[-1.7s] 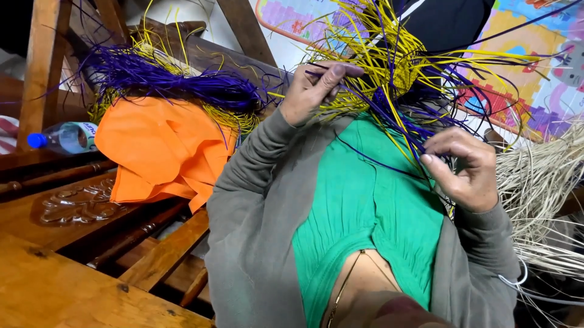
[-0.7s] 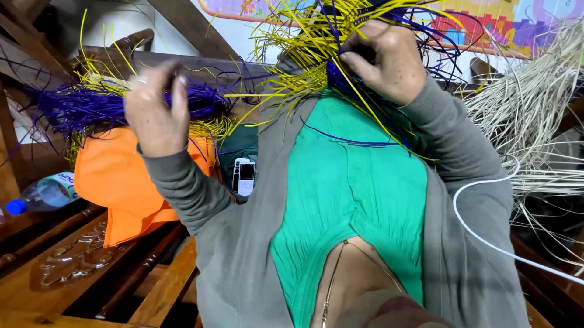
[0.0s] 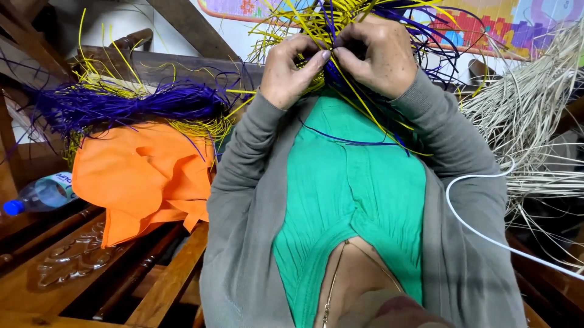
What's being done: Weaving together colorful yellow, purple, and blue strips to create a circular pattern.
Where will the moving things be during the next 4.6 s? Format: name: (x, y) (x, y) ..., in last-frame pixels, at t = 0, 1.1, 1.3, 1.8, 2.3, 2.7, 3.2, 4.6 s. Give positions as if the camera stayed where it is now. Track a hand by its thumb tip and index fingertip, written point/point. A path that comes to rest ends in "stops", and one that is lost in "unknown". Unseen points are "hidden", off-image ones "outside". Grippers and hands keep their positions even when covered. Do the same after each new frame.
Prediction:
left hand: (324, 57)/(317, 58) (329, 64)/(328, 62) (338, 71)/(336, 61) (327, 67)/(329, 60) (328, 69)/(330, 67) (327, 73)/(328, 67) (326, 70)/(326, 65) (314, 62)/(318, 64)
right hand: (342, 52)/(343, 44) (348, 73)/(349, 69) (349, 60)/(348, 57) (350, 67)/(354, 55) (339, 88)/(337, 82) (345, 82)/(348, 62) (342, 77)/(344, 65) (352, 89)/(347, 82)

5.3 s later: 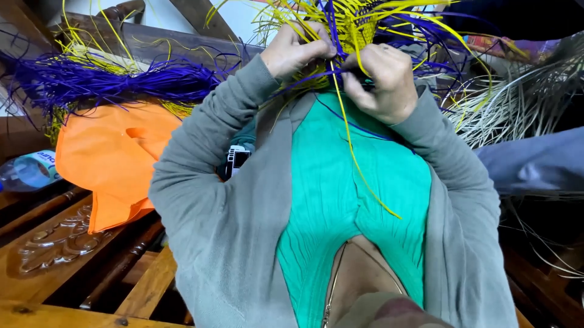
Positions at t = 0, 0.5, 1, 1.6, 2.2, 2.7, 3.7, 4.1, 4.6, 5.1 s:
yellow and purple woven piece with loose strip ends: (352, 36) (359, 36) (362, 38) (362, 37) (359, 41) (360, 41) (361, 46) (361, 40) (368, 40) (371, 41)
left hand: (327, 50)/(328, 54) (337, 47)/(333, 42) (345, 48)/(337, 45) (344, 56)/(343, 52) (342, 60)/(342, 63) (346, 61)/(347, 66) (341, 68)/(344, 66) (346, 57)/(342, 60) (348, 57)/(344, 59) (347, 63)/(347, 60)
right hand: (346, 75)/(348, 67) (366, 73)/(368, 62) (397, 89)/(397, 80) (357, 63)/(361, 53) (359, 66)/(356, 56) (367, 66)/(364, 57) (366, 63)/(362, 57) (362, 59)/(365, 49) (363, 77)/(373, 69) (368, 79)/(374, 68)

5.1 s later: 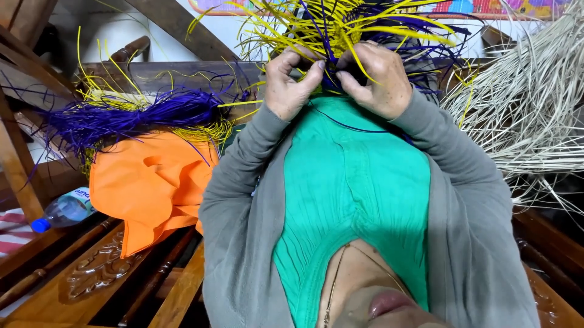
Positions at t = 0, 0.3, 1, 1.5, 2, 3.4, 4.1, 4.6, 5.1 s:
yellow and purple woven piece with loose strip ends: (338, 40) (340, 43) (337, 40) (332, 40) (332, 41) (326, 38) (330, 36) (324, 39) (330, 36)
right hand: (343, 77)/(346, 66) (347, 89)/(338, 82) (338, 58)/(323, 50) (325, 66)/(317, 52) (338, 68)/(335, 65) (335, 66)/(325, 49) (321, 62)/(321, 56) (325, 75)/(319, 68) (320, 58)/(313, 54)

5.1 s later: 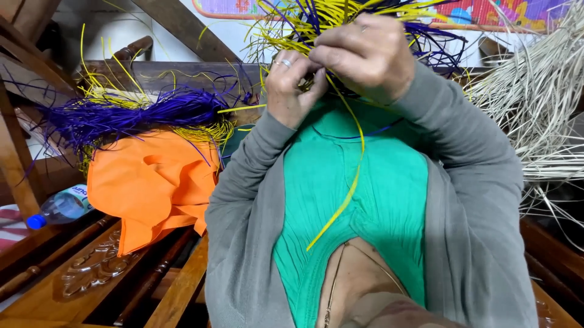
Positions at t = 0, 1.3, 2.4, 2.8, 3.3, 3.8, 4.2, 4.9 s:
left hand: (322, 73)/(315, 70) (322, 57)/(315, 61) (326, 58)/(317, 63) (310, 49)/(306, 73) (312, 81)/(310, 73) (300, 62)/(303, 56) (299, 62)/(300, 52) (321, 67)/(320, 66)
right hand: (324, 58)/(316, 54) (379, 102)/(367, 61) (380, 69)/(383, 66) (295, 139)/(299, 134) (288, 131)/(292, 121) (303, 153)/(290, 139) (328, 76)/(334, 51) (340, 70)/(334, 53)

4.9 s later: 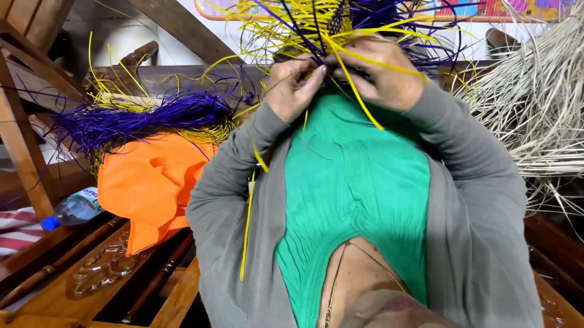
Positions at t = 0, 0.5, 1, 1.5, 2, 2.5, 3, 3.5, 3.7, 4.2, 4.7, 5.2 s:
right hand: (340, 74)/(333, 57) (330, 75)/(329, 67) (338, 78)/(334, 69) (334, 76)/(338, 65) (335, 75)/(334, 72) (330, 63)/(330, 58) (334, 62)/(329, 48) (325, 81)/(324, 70) (328, 81)/(328, 76) (340, 96)/(329, 86) (333, 73)/(334, 63) (336, 89)/(335, 83)

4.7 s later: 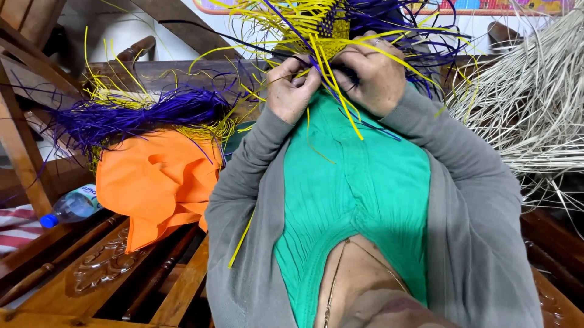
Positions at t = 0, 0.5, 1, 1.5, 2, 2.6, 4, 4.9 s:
single purple strip: hidden hidden hidden hidden hidden hidden (508, 118) (371, 67)
left hand: (316, 72)/(315, 64) (316, 72)/(315, 65) (320, 69)/(319, 60) (320, 71)/(319, 65) (315, 68)/(316, 63) (322, 65)/(318, 59) stops
right hand: (334, 71)/(335, 60) (338, 86)/(336, 81) (328, 65)/(322, 58) (333, 61)/(322, 45) (334, 85)/(332, 74) (352, 105)/(358, 98) (569, 83)/(456, 134) (329, 61)/(320, 46)

